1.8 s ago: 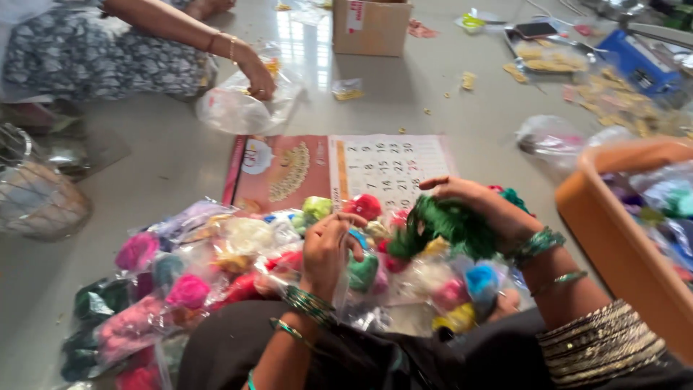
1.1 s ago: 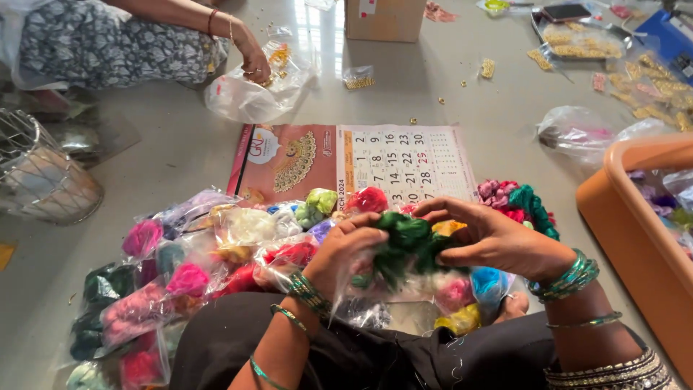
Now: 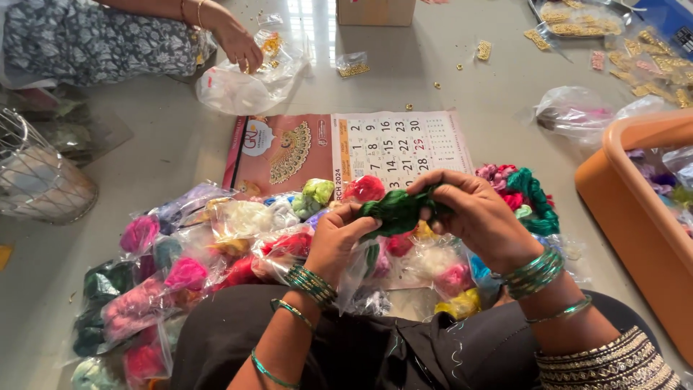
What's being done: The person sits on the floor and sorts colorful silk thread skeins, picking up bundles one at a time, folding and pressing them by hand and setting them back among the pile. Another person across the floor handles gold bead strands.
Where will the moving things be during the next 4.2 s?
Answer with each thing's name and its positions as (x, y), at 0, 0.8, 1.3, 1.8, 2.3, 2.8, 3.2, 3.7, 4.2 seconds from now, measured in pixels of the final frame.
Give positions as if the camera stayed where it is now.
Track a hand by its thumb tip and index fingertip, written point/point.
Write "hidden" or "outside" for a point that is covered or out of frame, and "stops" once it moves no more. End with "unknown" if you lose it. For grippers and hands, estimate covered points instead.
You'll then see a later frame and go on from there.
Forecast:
dark green silk thread skein: (398, 212) (387, 225) (407, 215) (407, 219) (399, 198) (431, 196) (459, 194) (428, 195) (446, 200)
small clear plastic pouch: (355, 273) (343, 272) (357, 280) (354, 281) (354, 266) (353, 280) (356, 293) (320, 310) (311, 309)
left hand: (373, 220)/(374, 214) (377, 225)/(392, 212) (377, 234)/(382, 212) (378, 237)/(388, 224) (362, 224)/(367, 218) (367, 238)/(373, 236) (385, 254)/(391, 249) (365, 250)/(373, 239) (324, 246)/(333, 240)
right hand: (435, 191)/(412, 194) (391, 243)/(391, 196) (420, 200)/(408, 199) (423, 204)/(422, 188) (435, 185)/(421, 187) (473, 167)/(452, 168) (526, 145)/(529, 126) (502, 175)/(490, 149) (553, 154)/(526, 163)

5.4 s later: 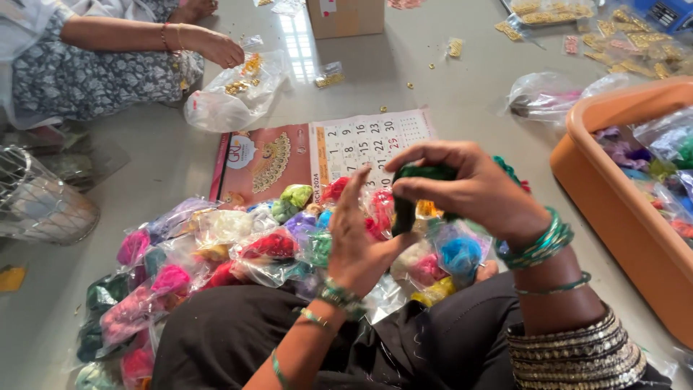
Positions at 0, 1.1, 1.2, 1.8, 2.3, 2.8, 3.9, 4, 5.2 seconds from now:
dark green silk thread skein: (414, 190) (356, 239) (324, 244) outside outside outside outside outside (355, 307)
left hand: (410, 234)/(362, 168) (245, 323)/(251, 346) (209, 311)/(228, 335) (320, 374)/(338, 378) outside outside (288, 388)/outside outside (340, 318)/(340, 292)
right hand: (405, 186)/(391, 173) (449, 164)/(437, 161) (435, 182)/(424, 181) outside outside outside/(674, 362) (353, 344)/(335, 332) (354, 352)/(339, 345) (375, 286)/(366, 287)

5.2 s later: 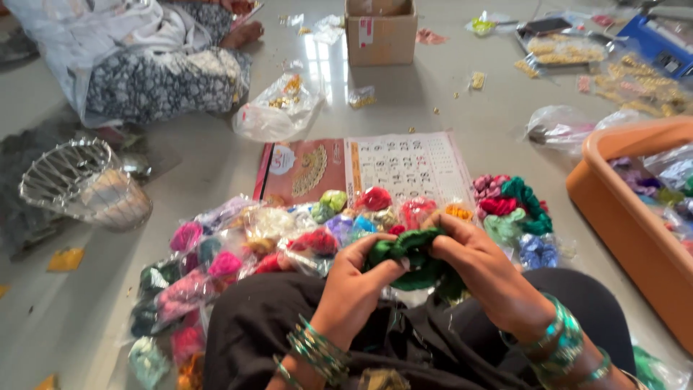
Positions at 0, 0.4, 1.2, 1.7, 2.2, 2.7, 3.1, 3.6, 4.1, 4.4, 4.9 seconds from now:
dark green silk thread skein: (414, 258) (393, 210) (385, 202) (377, 207) (387, 199) (395, 216) (390, 216) (393, 229) (390, 214) (384, 224) (386, 220)
left hand: (402, 264)/(401, 247) (380, 199)/(386, 205) (363, 200)/(366, 207) (365, 199)/(374, 201) (356, 213)/(363, 202) (377, 236)/(373, 201) (369, 232)/(361, 225) (374, 240)/(367, 243) (359, 237)/(362, 228) (373, 247)/(367, 245) (371, 239)/(369, 236)
right hand: (430, 242)/(422, 244) (407, 205)/(401, 208) (413, 187)/(394, 181) (394, 220)/(383, 199) (414, 191)/(408, 185) (410, 209)/(400, 207) (419, 209)/(399, 201) (390, 248)/(376, 215) (417, 208)/(412, 207) (392, 241)/(368, 204) (401, 225)/(394, 220)

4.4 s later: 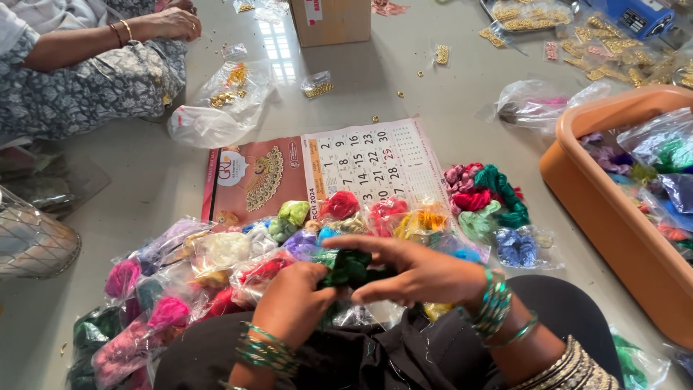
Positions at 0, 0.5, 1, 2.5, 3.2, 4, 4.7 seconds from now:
dark green silk thread skein: (349, 266) (350, 259) (352, 266) (357, 274) (347, 256) (358, 237) (346, 235)
left hand: (338, 292)/(332, 287) (335, 285)/(333, 277) (358, 288)/(360, 257) (350, 281)/(342, 301) (336, 254)/(339, 272) (346, 247)/(346, 251) (330, 239)/(338, 249)
right hand: (358, 300)/(326, 248) (368, 270)/(360, 261) (362, 274)/(345, 261) (355, 253)/(342, 249) (357, 263)/(354, 255) (371, 229)/(357, 230) (353, 249)/(348, 237)

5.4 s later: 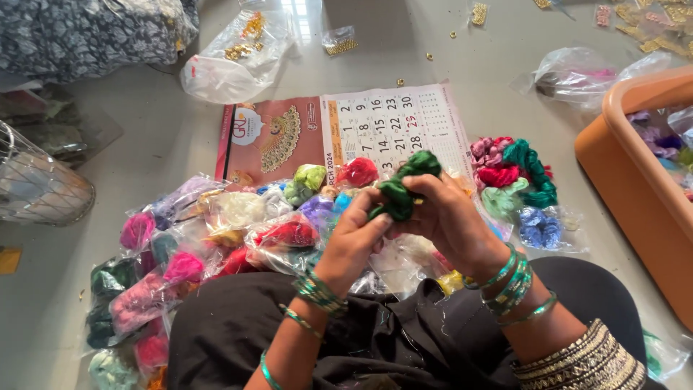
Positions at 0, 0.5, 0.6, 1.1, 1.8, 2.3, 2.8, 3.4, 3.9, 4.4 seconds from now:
dark green silk thread skein: (405, 186) (483, 172) (480, 173) (434, 210) (449, 193) (408, 223) (390, 242) (385, 237) hidden hidden
small clear plastic pouch: (397, 271) (397, 271) (420, 268) (360, 204) (356, 202) (339, 206) (333, 220) (346, 215) (326, 226) (333, 225)
left hand: (387, 216)/(393, 202) (390, 276)/(409, 254) (395, 267)/(404, 261) (327, 203)/(330, 200) (351, 212)/(358, 205) (344, 215)/(347, 194) (347, 227)/(352, 195) (369, 234)/(356, 186) (334, 219)/(334, 213) (343, 225)/(353, 208)
right hand: (415, 181)/(403, 175) (477, 149)/(476, 138) (473, 150)/(471, 138) (397, 212)/(387, 196) (418, 188)/(410, 184) (414, 186)/(396, 208) (370, 239)/(359, 215) (381, 224)/(376, 202) (370, 242)/(357, 215) (361, 254)/(348, 227)

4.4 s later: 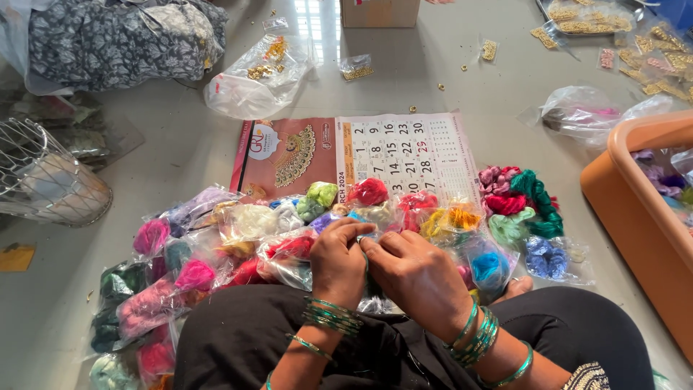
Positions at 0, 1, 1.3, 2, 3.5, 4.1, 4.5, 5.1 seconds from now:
dark green silk thread skein: hidden (391, 246) (382, 232) (387, 245) (384, 227) (379, 231) (375, 237) (371, 234)
small clear plastic pouch: (366, 238) (361, 228) (369, 211) (378, 222) (383, 222) (378, 226) (377, 232) (372, 230)
left hand: (357, 240)/(367, 224) (352, 234)/(354, 218) (362, 243)/(364, 220) (372, 249)/(371, 218) (385, 233)/(381, 211) (376, 233)/(376, 213) (381, 241)/(382, 231) (377, 240)/(379, 231)
right hand: (377, 269)/(366, 243) (408, 223)/(391, 225) (380, 245)/(379, 231) (384, 253)/(382, 232) (406, 223)/(393, 217) (413, 218)/(386, 216) (379, 257)/(365, 228) (377, 256)/(362, 227)

